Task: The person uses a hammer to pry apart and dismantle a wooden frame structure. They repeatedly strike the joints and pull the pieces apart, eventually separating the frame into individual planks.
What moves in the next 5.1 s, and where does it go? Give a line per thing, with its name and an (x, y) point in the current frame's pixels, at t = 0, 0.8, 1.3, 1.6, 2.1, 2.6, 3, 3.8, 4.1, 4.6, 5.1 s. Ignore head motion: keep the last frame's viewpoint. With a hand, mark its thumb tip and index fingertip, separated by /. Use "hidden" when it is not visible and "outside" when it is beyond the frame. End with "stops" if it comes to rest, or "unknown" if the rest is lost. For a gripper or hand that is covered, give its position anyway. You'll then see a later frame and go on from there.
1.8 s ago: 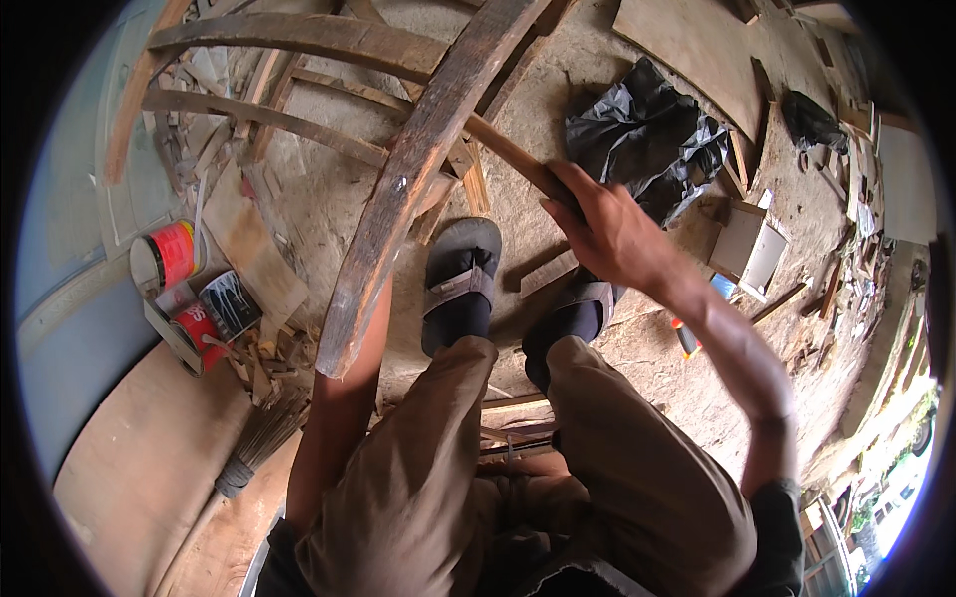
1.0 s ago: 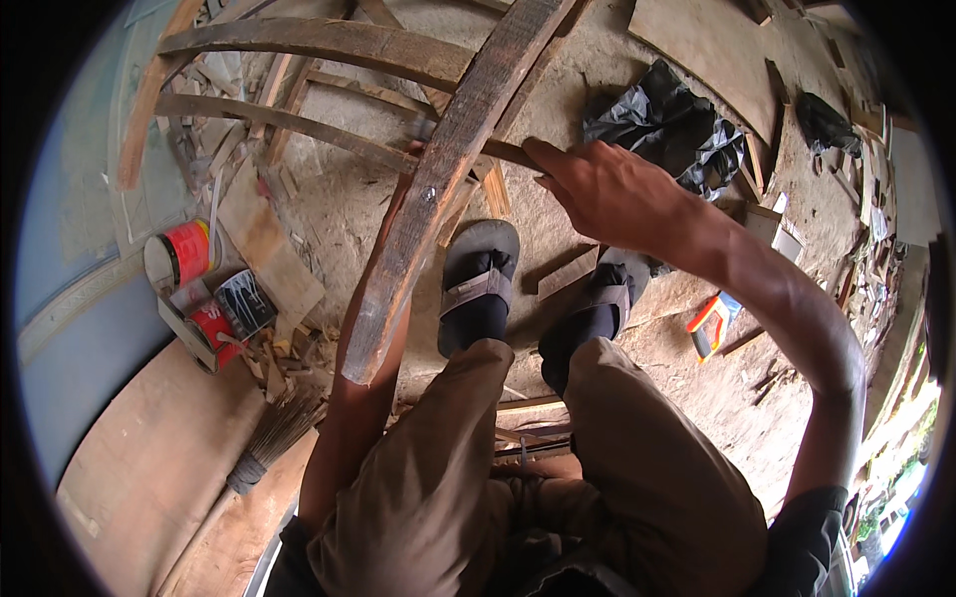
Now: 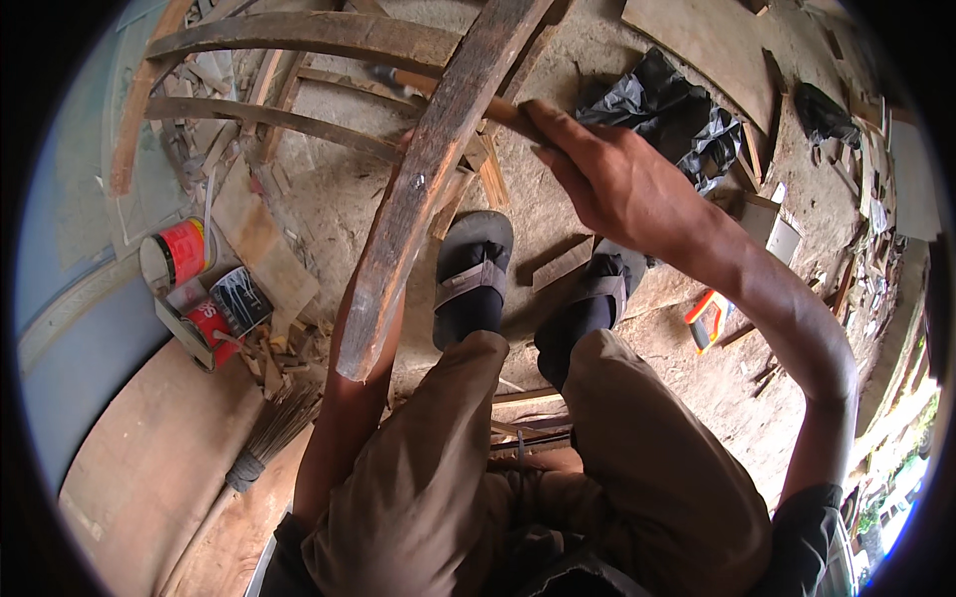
claw hammer with wooden handle: (493, 107) (581, 201) (856, 368) (763, 535) (509, 236) (516, 244) (520, 233) (498, 211) (517, 246) (520, 230) (551, 245)
wooden frame with curved slats: (373, 60) (372, 47) (350, 18) (328, 44) (264, 115) (284, 106) (269, 107) (278, 102) (278, 95) (283, 101) (276, 106)
left hand: (449, 126)/(441, 130) (331, 204)/(352, 219) (434, 186)/(395, 112) (408, 179)/(360, 150) (416, 258)/(378, 245) (415, 261)/(390, 261) (401, 252)/(375, 248) (403, 252)/(376, 245) (407, 246)/(377, 243) (407, 247)/(380, 247) (408, 248)/(385, 265)
right hand: (557, 164)/(544, 118) (610, 248)/(622, 238) (807, 433)/(800, 396) (646, 544)/(643, 532) (491, 284)/(504, 292) (497, 278)/(502, 285) (506, 281)/(510, 280) (495, 264)/(510, 270) (509, 287)/(514, 289) (506, 271)/(511, 272) (580, 259)/(613, 233)

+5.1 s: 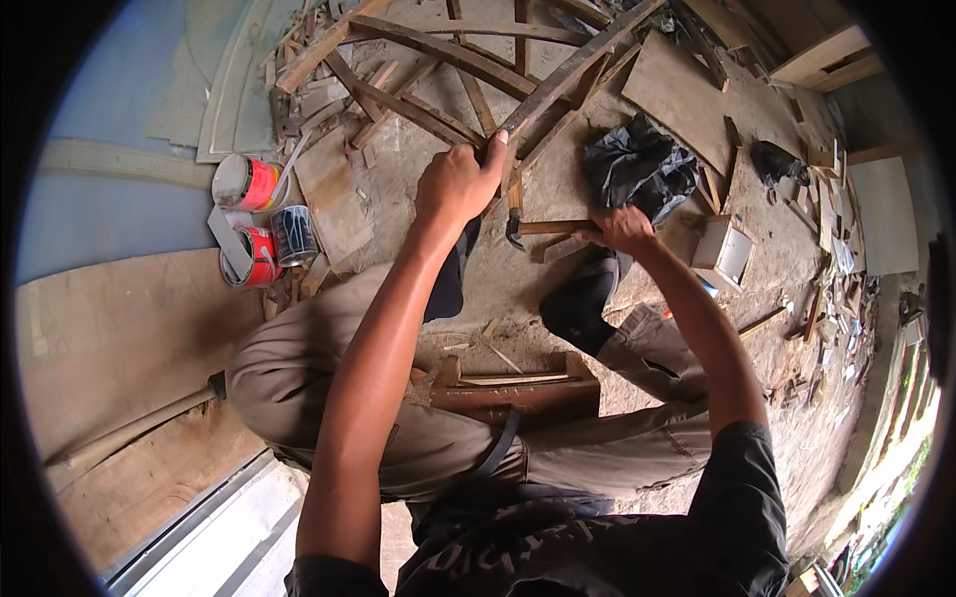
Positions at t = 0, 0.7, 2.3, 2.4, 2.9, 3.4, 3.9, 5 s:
claw hammer with wooden handle: (560, 227) (560, 199) (549, 217) (540, 222) (525, 211) (540, 214) (539, 187) (516, 238)
wooden frame with curved slats: (468, 61) (466, 59) (468, 60) (472, 60) (468, 60) (466, 60) (460, 65) (456, 99)
left hand: (504, 137)/(470, 171) (501, 137)/(469, 174) (502, 137)/(470, 171) (504, 136)/(473, 171) (506, 134)/(468, 168) (501, 132)/(469, 164) (501, 134)/(465, 165) (448, 178)/(419, 182)
right hand: (580, 238)/(604, 223) (584, 204)/(595, 180) (535, 242)/(523, 256) (532, 239)/(524, 255) (529, 236)/(527, 262) (538, 241)/(535, 263) (536, 213)/(529, 237) (522, 268)/(525, 286)

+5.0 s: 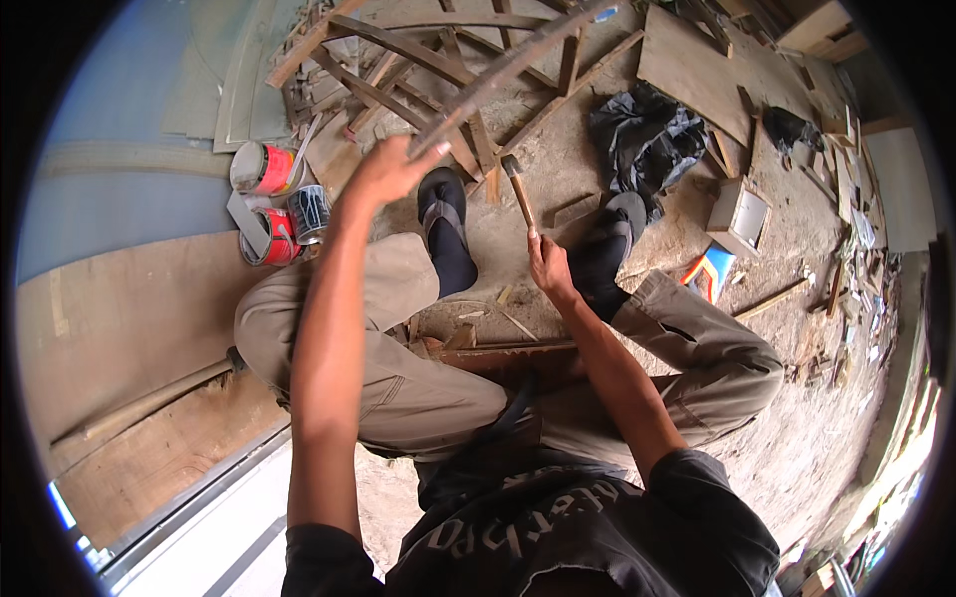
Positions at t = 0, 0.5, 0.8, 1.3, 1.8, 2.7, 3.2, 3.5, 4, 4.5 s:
claw hammer with wooden handle: (524, 203) (514, 197) (528, 200) (509, 193) (516, 205) (525, 201) (514, 207) (502, 200) (500, 156) (496, 158)
wooden frame with curved slats: (448, 67) (430, 57) stops
left hand: (445, 140)/(420, 148) (466, 101)/(440, 143) (467, 100)/(445, 154) (462, 98)/(441, 148) (464, 96)/(440, 147) (467, 97)/(444, 153) (467, 97)/(446, 144) (467, 96)/(450, 142) (470, 94)/(446, 140) (470, 97)/(445, 148)
right hand: (532, 231)/(537, 251) (517, 225)/(519, 241) (526, 226)/(532, 242) (513, 223)/(514, 239) (522, 230)/(530, 247) (531, 230)/(537, 250) (522, 233)/(522, 221) (500, 214)/(506, 208) (497, 140)/(499, 138) (488, 112)/(486, 103)

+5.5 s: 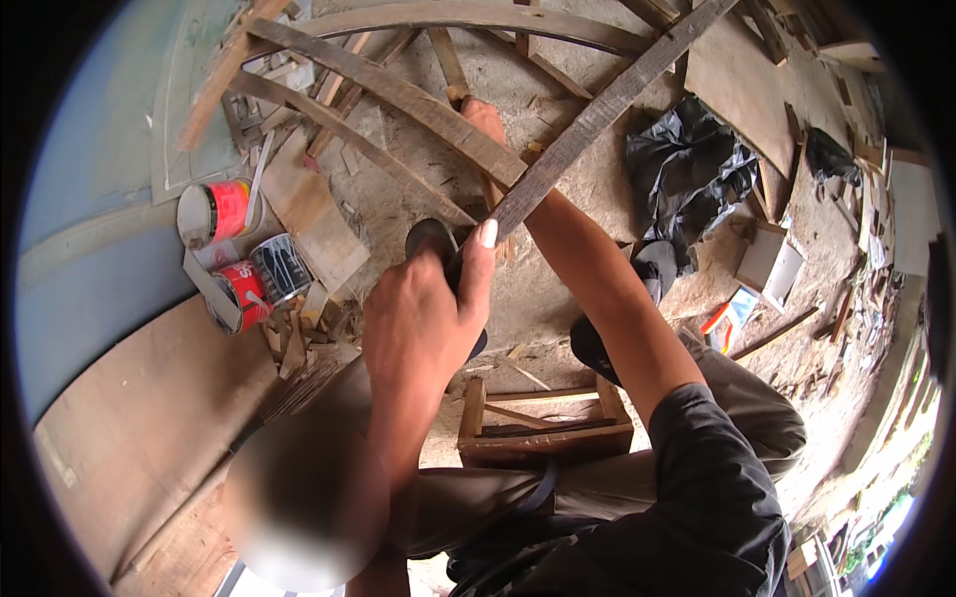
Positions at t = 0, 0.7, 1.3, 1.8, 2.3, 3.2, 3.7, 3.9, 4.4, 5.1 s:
claw hammer with wooden handle: (493, 191) (503, 171) (514, 149) (535, 148) (531, 146) (525, 200) (553, 319) (578, 324) (550, 249) (534, 250)
wooden frame with curved slats: (433, 104) (430, 103) (431, 105) (427, 98) (429, 100) (431, 69) (415, 93) (421, 93) (418, 89) (409, 97)
left hand: (484, 234)/(445, 268) (485, 239)/(455, 268) (487, 232)/(450, 263) (485, 231)/(449, 270) (490, 228)/(450, 271) (511, 175)/(457, 215) (512, 196)/(448, 216) (515, 200)/(450, 217) (517, 199)/(453, 226) (499, 191)/(455, 235)
right hand: (449, 117)/(458, 111) (448, 115)/(458, 93) (510, 52)/(509, 77) (542, 60)/(540, 80) (524, 73)/(527, 90) (480, 125)/(481, 114) (564, 317)/(575, 309) (585, 347)/(600, 339) (562, 296)/(573, 285) (540, 292)/(554, 288)

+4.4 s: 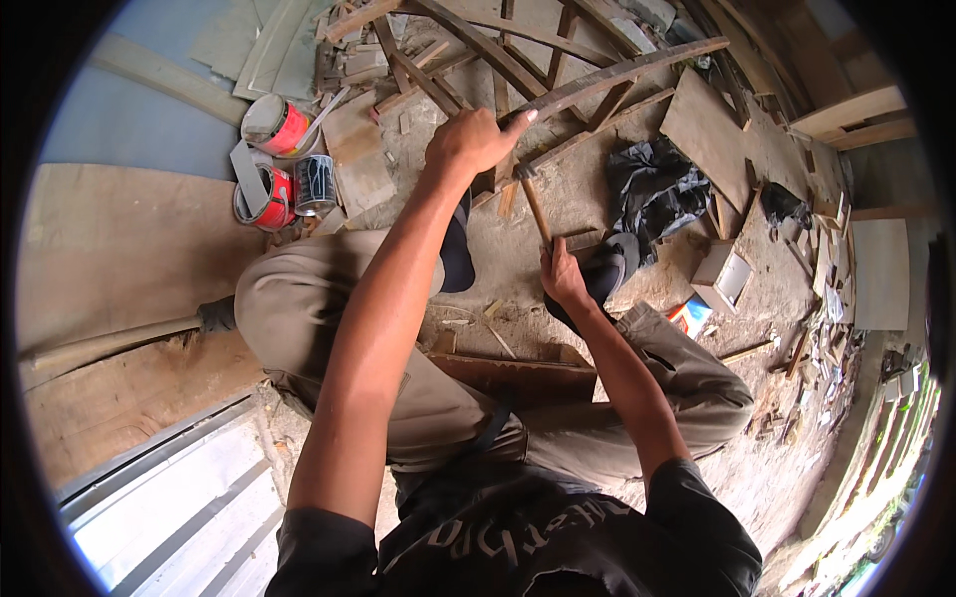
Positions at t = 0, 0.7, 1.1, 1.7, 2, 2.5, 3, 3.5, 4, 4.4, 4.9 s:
claw hammer with wooden handle: (538, 213) (524, 218) (532, 223) (556, 223) (552, 200) (555, 200) (557, 179) (551, 201) (550, 188) (542, 210) (557, 178)
right hand: (541, 254)/(551, 248) (523, 254)/(534, 254) (533, 249)/(538, 258) (576, 229)/(595, 212) (570, 204)/(587, 186) (571, 208)/(589, 193) (581, 186)/(599, 171) (576, 195)/(589, 178) (571, 196)/(585, 182) (566, 206)/(579, 190) (579, 186)/(594, 172)

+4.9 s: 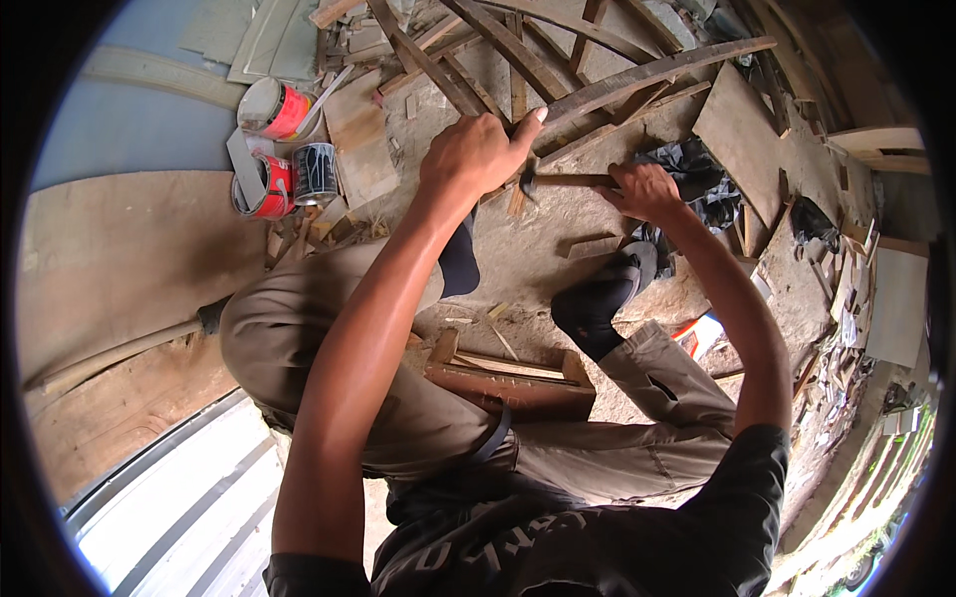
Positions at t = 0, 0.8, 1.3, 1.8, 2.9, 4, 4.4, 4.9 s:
claw hammer with wooden handle: (575, 181) (553, 168) (560, 170) (553, 161) (550, 168) (566, 202) (553, 207) (566, 206)
wooden frame with curved slats: (517, 52) (511, 52) (524, 50) (514, 53) (515, 50) (501, 46) stops
left hand: (540, 119)/(491, 163) (538, 116)/(476, 149) (539, 115)/(478, 149) (531, 116)/(476, 146) (537, 114)/(475, 143) (535, 115)/(490, 167) (523, 99)/(494, 158) (495, 80)/(489, 139)
right hand: (599, 192)/(617, 177) (582, 185)/(595, 172) (582, 187)/(589, 174) (578, 171)/(585, 159) (562, 188)/(574, 174) (549, 232)/(556, 238) stops

